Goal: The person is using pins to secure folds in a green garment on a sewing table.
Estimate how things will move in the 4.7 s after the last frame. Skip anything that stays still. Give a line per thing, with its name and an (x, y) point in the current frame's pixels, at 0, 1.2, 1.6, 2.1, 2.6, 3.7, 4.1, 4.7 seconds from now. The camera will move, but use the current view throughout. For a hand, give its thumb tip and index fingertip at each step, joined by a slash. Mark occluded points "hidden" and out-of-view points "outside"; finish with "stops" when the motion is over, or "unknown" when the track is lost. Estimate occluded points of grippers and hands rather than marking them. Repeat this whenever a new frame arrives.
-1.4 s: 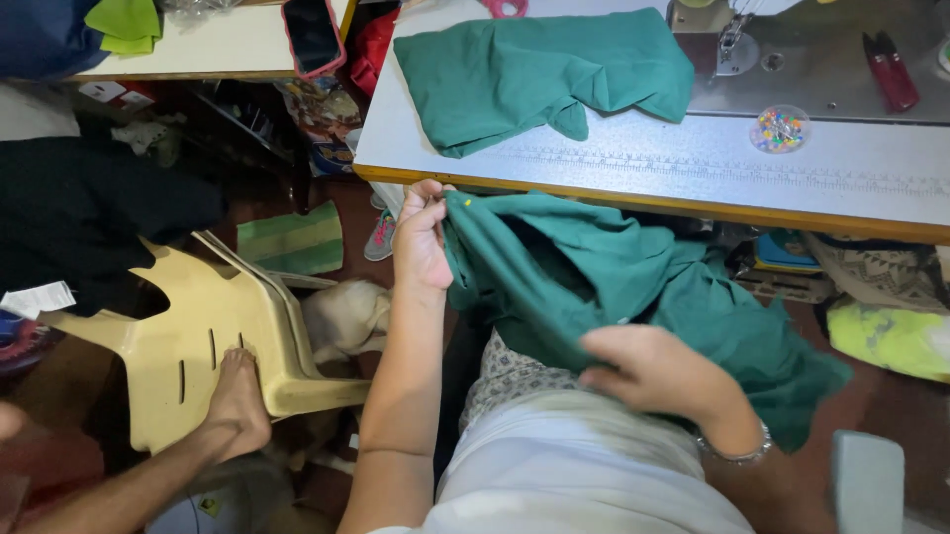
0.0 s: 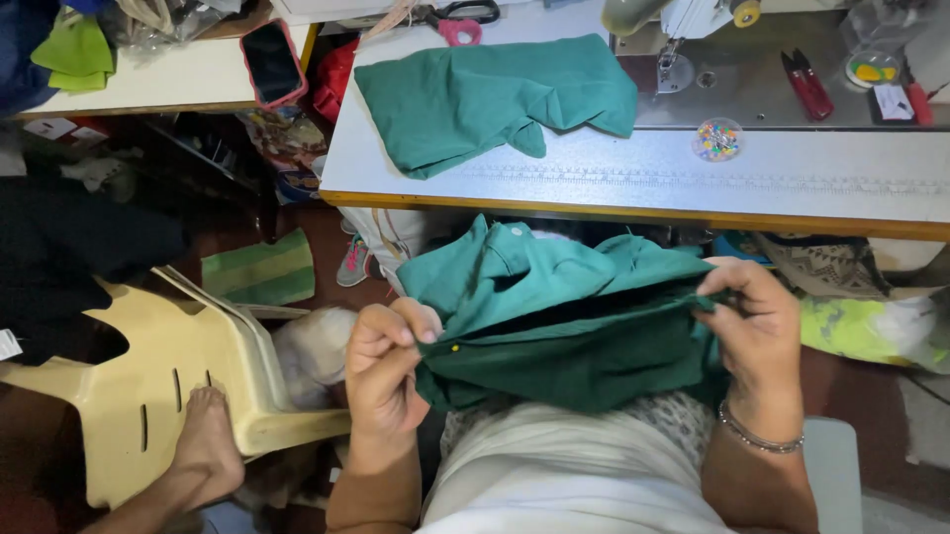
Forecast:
green buttoned shirt: (564, 326) (594, 298) (603, 302) (599, 306) stops
left hand: (422, 347)/(402, 346) (516, 300)/(531, 288) (565, 291)/(559, 280) (537, 298)/(548, 292) (541, 320)/(546, 314) (536, 320)/(534, 324) (537, 326)/(537, 328) (544, 320)/(550, 328)
right hand: (698, 303)/(708, 291) (659, 307)/(660, 290) (650, 308)/(649, 298) (643, 289)/(640, 271) (625, 277)/(624, 280) (610, 323)/(613, 302) (606, 313)/(602, 306) (622, 308)/(646, 327)

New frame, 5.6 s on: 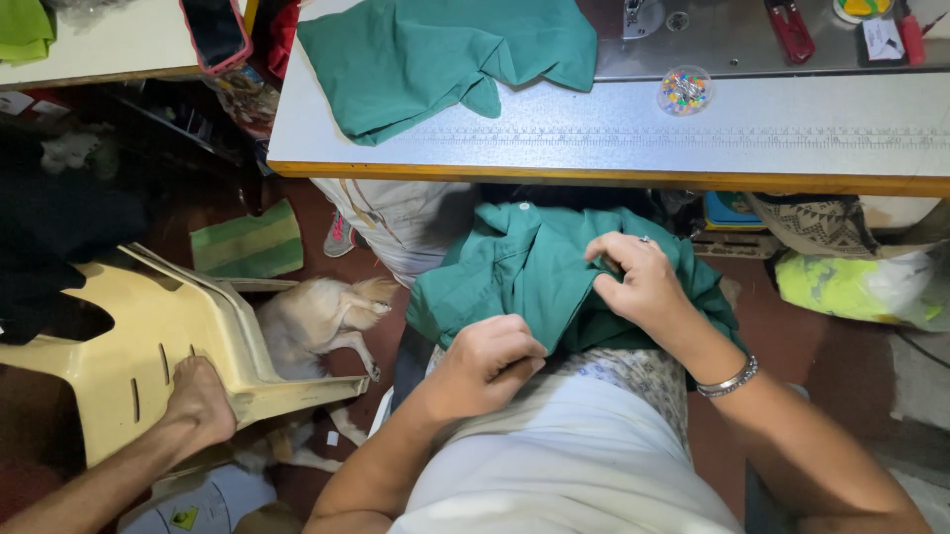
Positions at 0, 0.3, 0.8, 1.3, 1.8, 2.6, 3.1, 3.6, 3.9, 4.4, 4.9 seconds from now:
green buttoned shirt: (555, 279) (556, 279) (567, 276) (571, 277) (568, 278) (573, 289) stops
left hand: (542, 350)/(540, 363) (500, 311)/(500, 313) (552, 298)/(553, 294) (567, 293)/(563, 291) (552, 293)/(550, 290) stops
right hand: (605, 276)/(592, 271) (615, 288)/(609, 296) (611, 286)/(604, 294) (603, 290)/(596, 284) (610, 277)/(601, 281) (711, 126)/(711, 120) (685, 103)/(690, 101) (695, 87)/(698, 85) (677, 84)/(682, 82) (697, 51)/(695, 53) (689, 68)/(683, 68)

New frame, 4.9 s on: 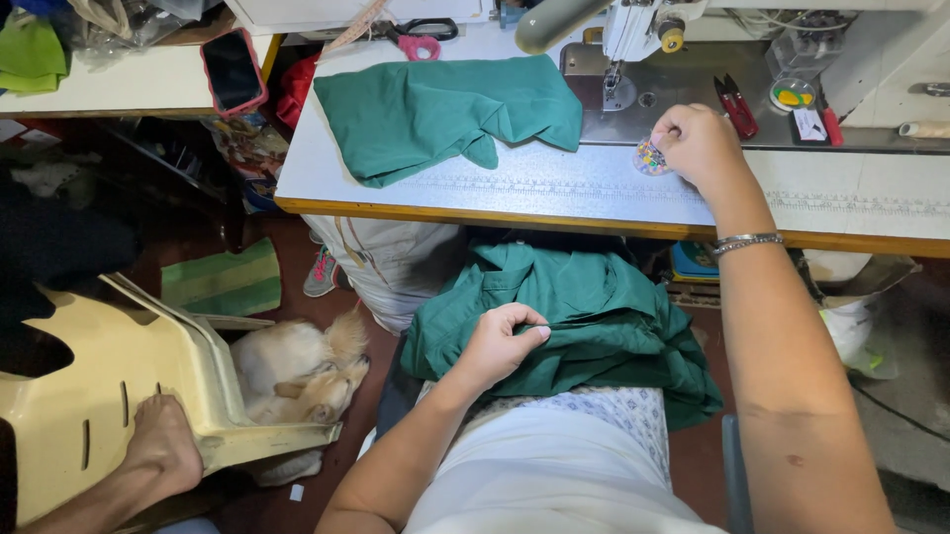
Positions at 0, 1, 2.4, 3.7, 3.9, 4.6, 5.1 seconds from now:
white-headed sewing pin: hidden hidden (655, 129) (552, 340) (557, 339) stops
left hand: (543, 332)/(547, 328) (545, 329)/(546, 332) (544, 330)/(545, 332) (547, 330)/(547, 319) (548, 329)/(547, 315) stops
right hand: (664, 138)/(659, 138) (668, 143)/(660, 150) (667, 133)/(661, 124) (558, 339)/(577, 341) (563, 334)/(579, 341) (569, 327)/(581, 335) (570, 328)/(586, 336)

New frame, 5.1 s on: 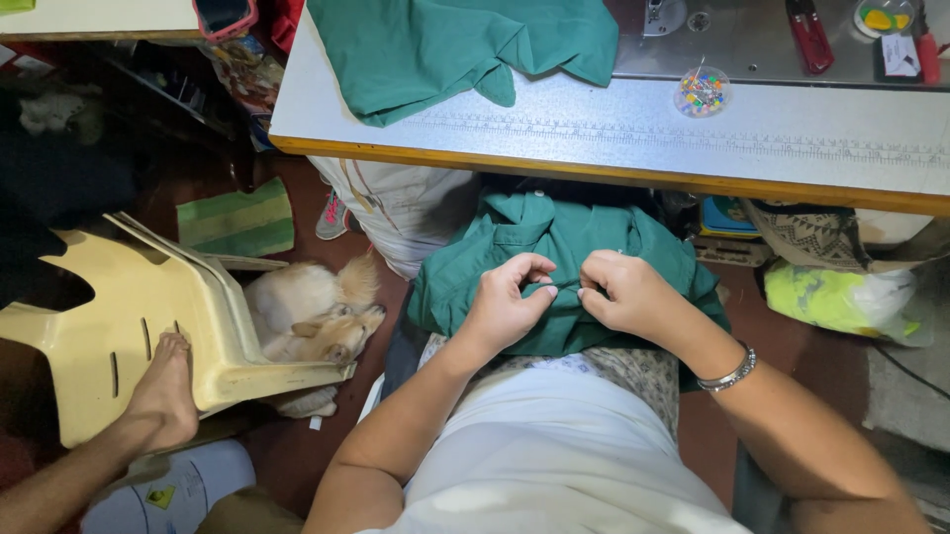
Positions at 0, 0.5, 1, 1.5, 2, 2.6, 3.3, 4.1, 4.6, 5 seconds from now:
green buttoned shirt: (568, 273) (566, 274) (569, 276) (569, 275) (569, 269) (569, 277) (564, 281) (560, 283) (563, 300) (563, 299)
white-headed sewing pin: (574, 294) (570, 297) (569, 299) (562, 290) (562, 293) (566, 296) (538, 285) (520, 299) (499, 328) hidden
left hand: (552, 291)/(555, 268) (547, 292)/(560, 270) (557, 295)/(567, 268) (548, 298)/(557, 271) (556, 299)/(565, 279) (548, 294)/(558, 268) (525, 290)/(524, 258) (502, 296)/(521, 286) (482, 328)/(490, 325) (486, 307)/(495, 288)
right hand: (585, 288)/(602, 297) (581, 292)/(600, 299) (573, 297)/(602, 302) (581, 294)/(608, 302) (576, 294)/(589, 307) (575, 293)/(601, 298) (598, 267)/(594, 266) (606, 265)/(606, 251) (630, 289)/(648, 282) (624, 273)/(626, 250)

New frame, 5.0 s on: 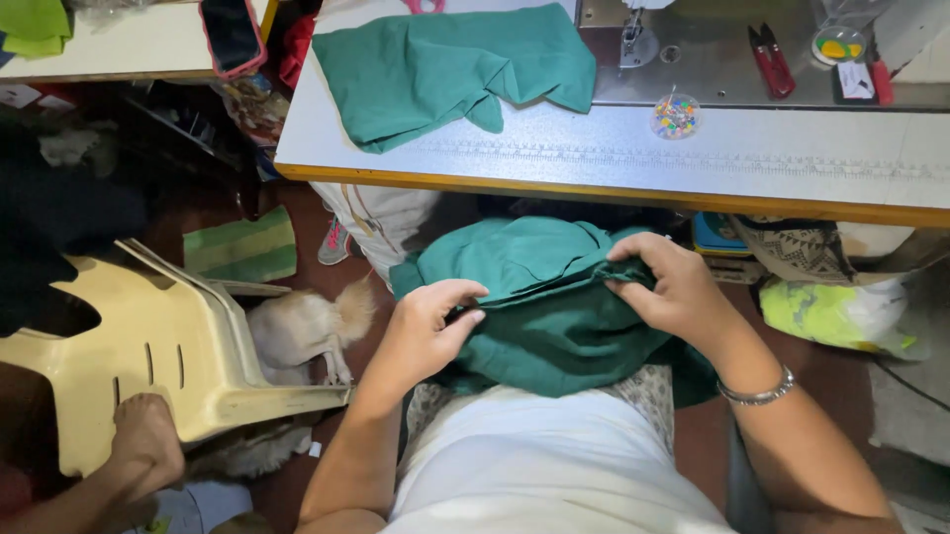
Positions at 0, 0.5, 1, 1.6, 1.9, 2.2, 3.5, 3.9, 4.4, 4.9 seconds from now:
left hand: (479, 314)/(487, 295) (481, 308)/(485, 292) (512, 297)/(514, 252) (548, 289)/(545, 288) (541, 284)/(541, 290) (541, 285)/(541, 290) (543, 295)/(543, 289) (537, 292)/(544, 291) (517, 301)/(527, 277) (513, 294)/(524, 282)
right hand: (610, 280)/(610, 257) (602, 275)/(604, 271) (611, 267)/(610, 259) (617, 263)/(603, 261) (612, 265)/(596, 261) (591, 276)/(584, 264) (609, 269)/(609, 277) (617, 260)/(617, 271) (613, 265)/(599, 264) (609, 279)/(606, 279)

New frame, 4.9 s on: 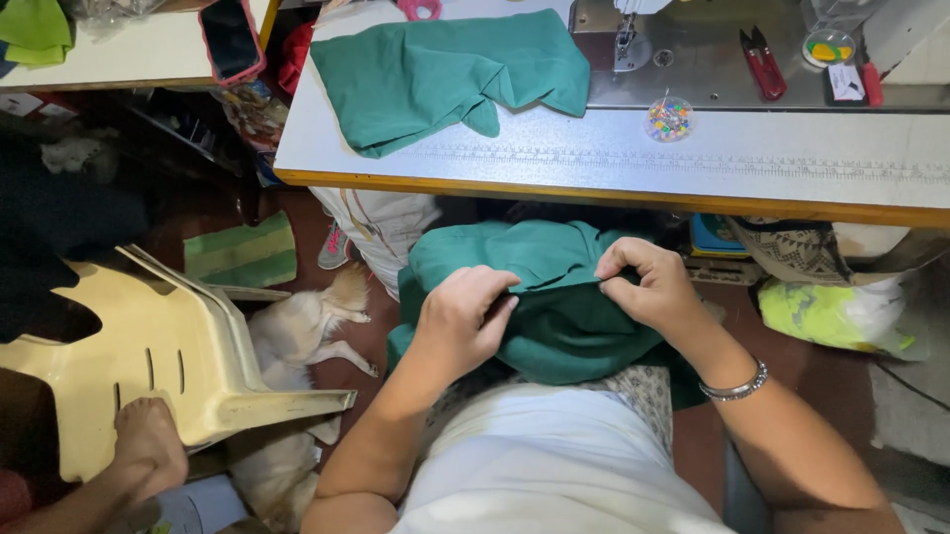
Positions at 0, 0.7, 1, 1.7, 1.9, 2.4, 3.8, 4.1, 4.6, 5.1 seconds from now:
yellow-headed sewing pin: hidden hidden hidden hidden hidden hidden (670, 95) (608, 222) (582, 273) (579, 280)
left hand: (510, 296)/(520, 284) (584, 273)/(589, 249) (593, 276)/(593, 270) (577, 274)/(583, 278) (579, 278)/(585, 282) (576, 277)/(582, 279) (574, 277)/(571, 288) (569, 278)/(577, 279) (567, 282)/(572, 281) (561, 283)/(568, 282)
right hand: (605, 281)/(602, 280) (609, 274)/(602, 268) (610, 273)/(608, 266) (683, 108)/(683, 89) (669, 102)/(667, 89) (678, 91)/(677, 91) (685, 80)/(683, 82) (611, 205)/(608, 211) (589, 274)/(591, 276) (588, 289)/(584, 270)

